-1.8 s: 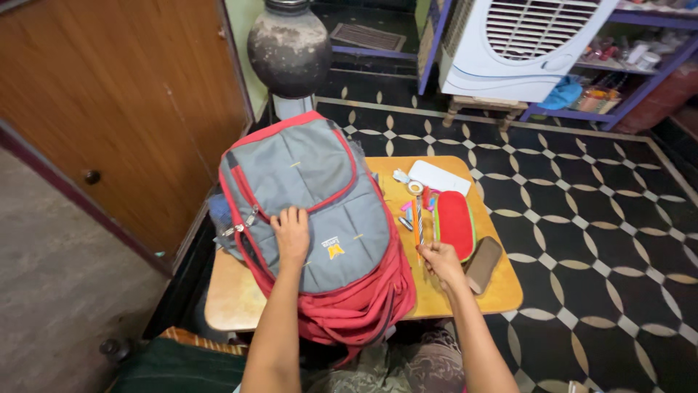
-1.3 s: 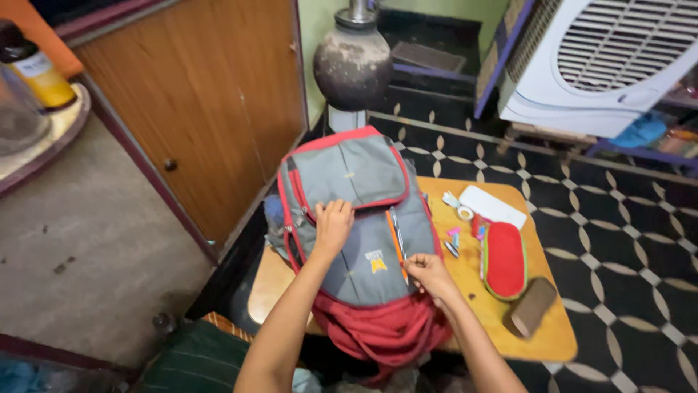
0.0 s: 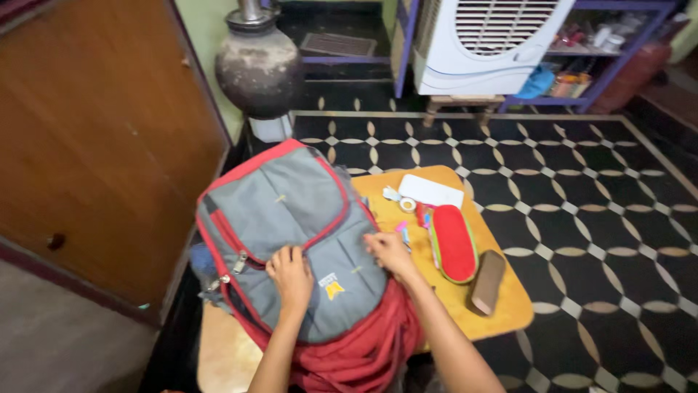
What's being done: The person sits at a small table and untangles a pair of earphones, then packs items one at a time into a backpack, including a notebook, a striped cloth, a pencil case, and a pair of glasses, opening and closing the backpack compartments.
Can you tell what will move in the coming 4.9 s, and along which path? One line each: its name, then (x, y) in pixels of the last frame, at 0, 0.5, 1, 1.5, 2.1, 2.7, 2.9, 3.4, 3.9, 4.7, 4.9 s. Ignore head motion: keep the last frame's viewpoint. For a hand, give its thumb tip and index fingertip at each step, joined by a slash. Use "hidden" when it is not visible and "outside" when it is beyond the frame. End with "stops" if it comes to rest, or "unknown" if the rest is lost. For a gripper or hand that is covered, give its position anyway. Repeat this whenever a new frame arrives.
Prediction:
red and green pencil case: (454, 242) (443, 229) (448, 234) (451, 231) (452, 229) (456, 240) stops
pink pen with blue cap: (428, 221) (428, 221) (428, 221) (428, 221) (428, 221) (428, 221) (428, 221) (428, 221) (430, 229) (409, 250) (409, 250)
pink and red band: (421, 214) (421, 214) (421, 214) (421, 214) (421, 214) (418, 207) (416, 208) (415, 255) (410, 273) stops
left hand: (306, 259)/(301, 247) (309, 265)/(301, 250) (307, 267)/(300, 254) (307, 264)/(299, 250) (399, 259)/(401, 256) (397, 265)/(399, 259) (398, 263)/(399, 255) (398, 259)/(402, 241) (397, 261)/(402, 253) (397, 259)/(401, 247) (396, 258)/(401, 245)
right hand: (367, 237)/(368, 250) (436, 248)/(453, 230) (453, 246)/(459, 230) (454, 245)/(449, 233) (452, 245)/(451, 239) (411, 218)/(423, 209) (413, 213)/(423, 205) (414, 269)/(420, 261) (427, 243)/(428, 238) (418, 212)/(419, 206) (415, 215)/(415, 217)

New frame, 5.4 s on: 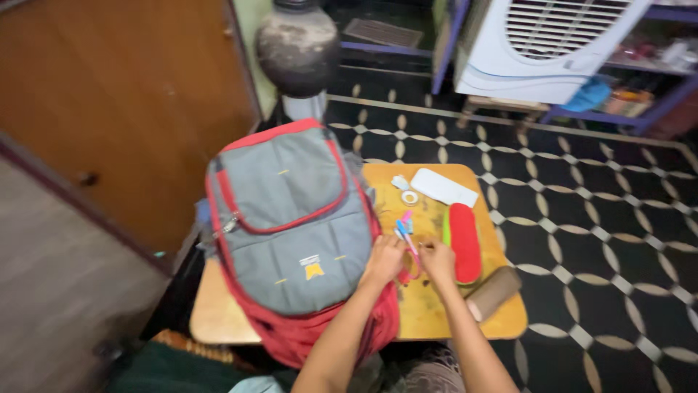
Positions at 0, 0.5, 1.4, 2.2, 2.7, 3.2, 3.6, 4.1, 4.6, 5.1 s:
grey and red backpack: (300, 238) (300, 245) (286, 234) (301, 238) (301, 238) (301, 238) (303, 239) (297, 242) (298, 242) (307, 238)
pink and red band: (408, 272) (408, 272) (408, 272) (408, 272) (404, 264) (411, 266) (385, 247) (294, 229) hidden hidden
left hand: (401, 251)/(407, 242) (293, 222)/(292, 206) (262, 154)/(260, 156) (365, 260)/(363, 243) (363, 262)/(362, 247) (361, 261)/(361, 243) (299, 222)/(291, 203) (259, 159)/(255, 163) (288, 189)/(285, 188) (332, 248)/(331, 230)
right hand: (422, 245)/(423, 245) (372, 240)/(371, 240) (321, 177)/(317, 166) (424, 255)/(422, 254) (402, 275)/(411, 274) (412, 276)/(417, 270) (393, 255)/(396, 248) (305, 231)/(305, 224) (338, 208)/(337, 200) (444, 240)/(444, 240)

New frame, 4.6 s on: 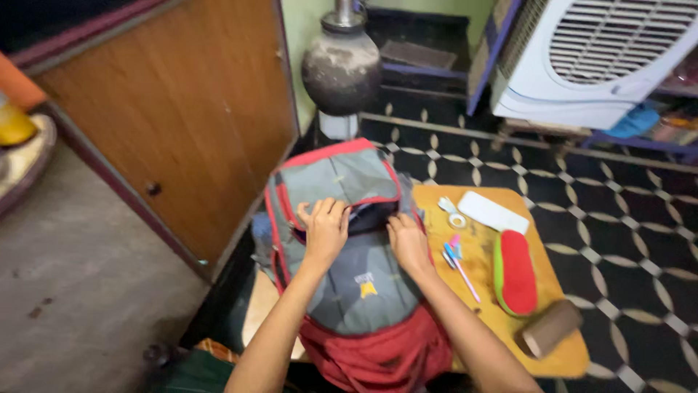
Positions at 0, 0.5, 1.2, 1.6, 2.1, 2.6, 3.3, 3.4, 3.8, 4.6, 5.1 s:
brown glasses case: (549, 327) (549, 327) (549, 327) (549, 327) (549, 327) (549, 327) (549, 327) (549, 327) (549, 327) (549, 327) (570, 319)
pink pen with blue cap: (461, 272) (461, 272) (469, 276) (425, 266) hidden hidden hidden hidden hidden hidden hidden
small pink eraser: (455, 240) (455, 240) (455, 240) (455, 240) (455, 240) (455, 240) (455, 240) (458, 236) (464, 226) stops
small light blue eraser: (458, 250) (458, 250) (458, 250) (458, 250) (458, 250) (458, 250) (459, 249) (460, 248) (467, 246) (481, 241) (481, 241)
small black and silver clip: (448, 259) (448, 259) (448, 259) (448, 259) (448, 259) (448, 259) (447, 254) (449, 253) (457, 251) (471, 245) (471, 245)
left hand: (348, 210)/(345, 209) (382, 268)/(382, 251) (376, 265)/(374, 243) (344, 220)/(348, 200) (348, 198)/(341, 185) (362, 236)/(361, 216) (378, 251)/(370, 231) (377, 251)/(369, 231) (376, 249)/(368, 230) (376, 252)/(369, 233) (374, 257)/(368, 238)
right hand: (390, 229)/(389, 221) (497, 266)/(497, 267) (469, 289)/(469, 286) (430, 279)/(424, 268) (336, 198)/(335, 195) (377, 242)/(371, 238) (438, 269)/(442, 250) (441, 264)/(448, 246) (452, 242)/(470, 228) (439, 277)/(445, 256) (521, 304)/(537, 292)

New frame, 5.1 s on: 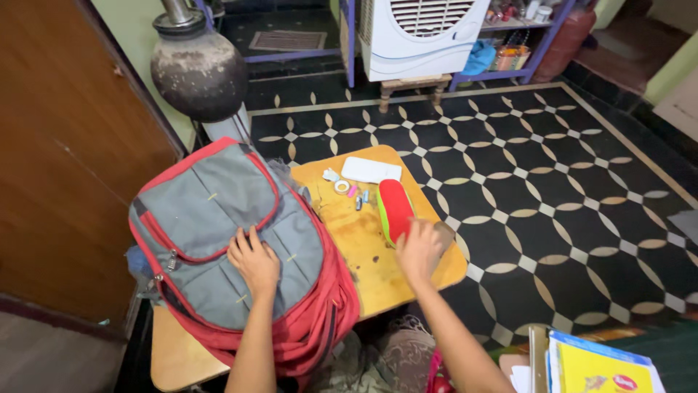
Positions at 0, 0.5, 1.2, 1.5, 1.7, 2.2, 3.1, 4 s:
grey and red backpack: (242, 253) (242, 253) (242, 253) (249, 263) (249, 262) (243, 269) (221, 257) (233, 260)
brown glasses case: (443, 236) (432, 239) (378, 246) (378, 247) (377, 250) (344, 260) hidden hidden
left hand: (264, 244)/(251, 227) (268, 264)/(266, 235) (299, 312)/(293, 286) (291, 308)/(288, 295) (279, 308)/(278, 293) (200, 241)/(192, 234) (183, 224)/(180, 207) (244, 286)/(237, 267)
right hand: (403, 238)/(412, 223) (418, 255)/(450, 234) (392, 242)/(376, 231) (392, 241)/(375, 232) (388, 256)/(389, 230) (361, 261)/(348, 246) (222, 237)/(215, 224) (285, 266)/(281, 266)

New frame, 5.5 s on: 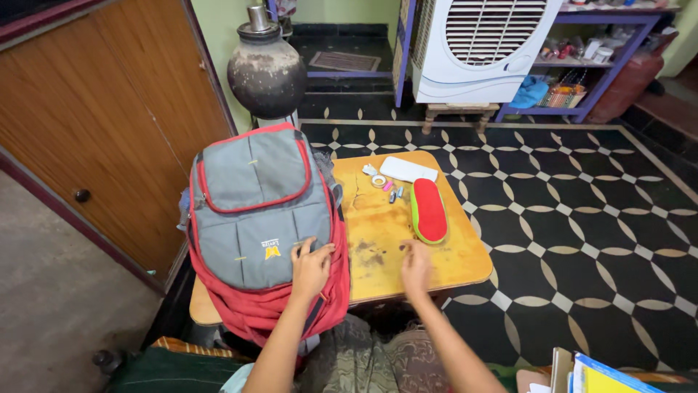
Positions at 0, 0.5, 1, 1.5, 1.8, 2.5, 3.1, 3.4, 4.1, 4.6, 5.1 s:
red and green pencil case: (429, 210) (428, 208) (424, 215) (365, 218) (361, 228) (359, 228) (359, 232) (362, 231) (364, 241) stops
left hand: (329, 256)/(333, 249) (326, 257)/(331, 251) (382, 235)/(386, 225) (351, 212)/(351, 202) (359, 213)/(353, 201) (346, 210)/(333, 192) (346, 204)/(345, 202) (351, 209)/(344, 190) (343, 208)/(347, 205) stops
right hand: (410, 254)/(408, 242) (420, 225)/(451, 221) (424, 232)/(446, 219) (375, 245)/(388, 227) (382, 242)/(387, 229) (366, 195)/(363, 192) (369, 204)/(363, 199) (367, 200)/(358, 194) (370, 212)/(361, 207) (396, 254)/(386, 242) (398, 284)/(395, 275)

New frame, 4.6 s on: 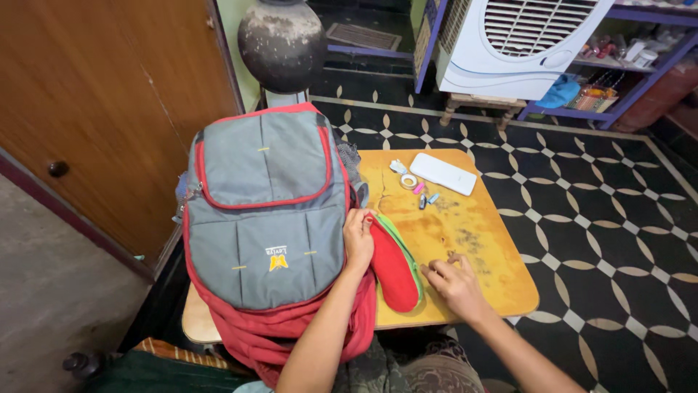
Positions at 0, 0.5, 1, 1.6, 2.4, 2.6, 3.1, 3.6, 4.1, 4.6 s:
red and green pencil case: (394, 262) (395, 264) (394, 263) (392, 259) (384, 241) (394, 244) (389, 243) (390, 245) (392, 245) (395, 248)
left hand: (370, 216)/(372, 214) (366, 219)/(371, 215) (369, 215)/(373, 213) (372, 213)/(374, 208) (381, 231)/(355, 192) (376, 233)/(357, 192) (374, 235)/(358, 193) (376, 238)/(367, 199) (375, 238)/(369, 200) (377, 236)/(379, 199)
right hand: (435, 281)/(423, 267) (433, 318)/(430, 306) (404, 245)/(402, 246) (401, 228)/(400, 230) (391, 237)/(390, 224) (417, 229)/(408, 225) (386, 237)/(393, 231) (381, 236)/(393, 232) (387, 245)/(401, 239) (400, 245)/(406, 237)

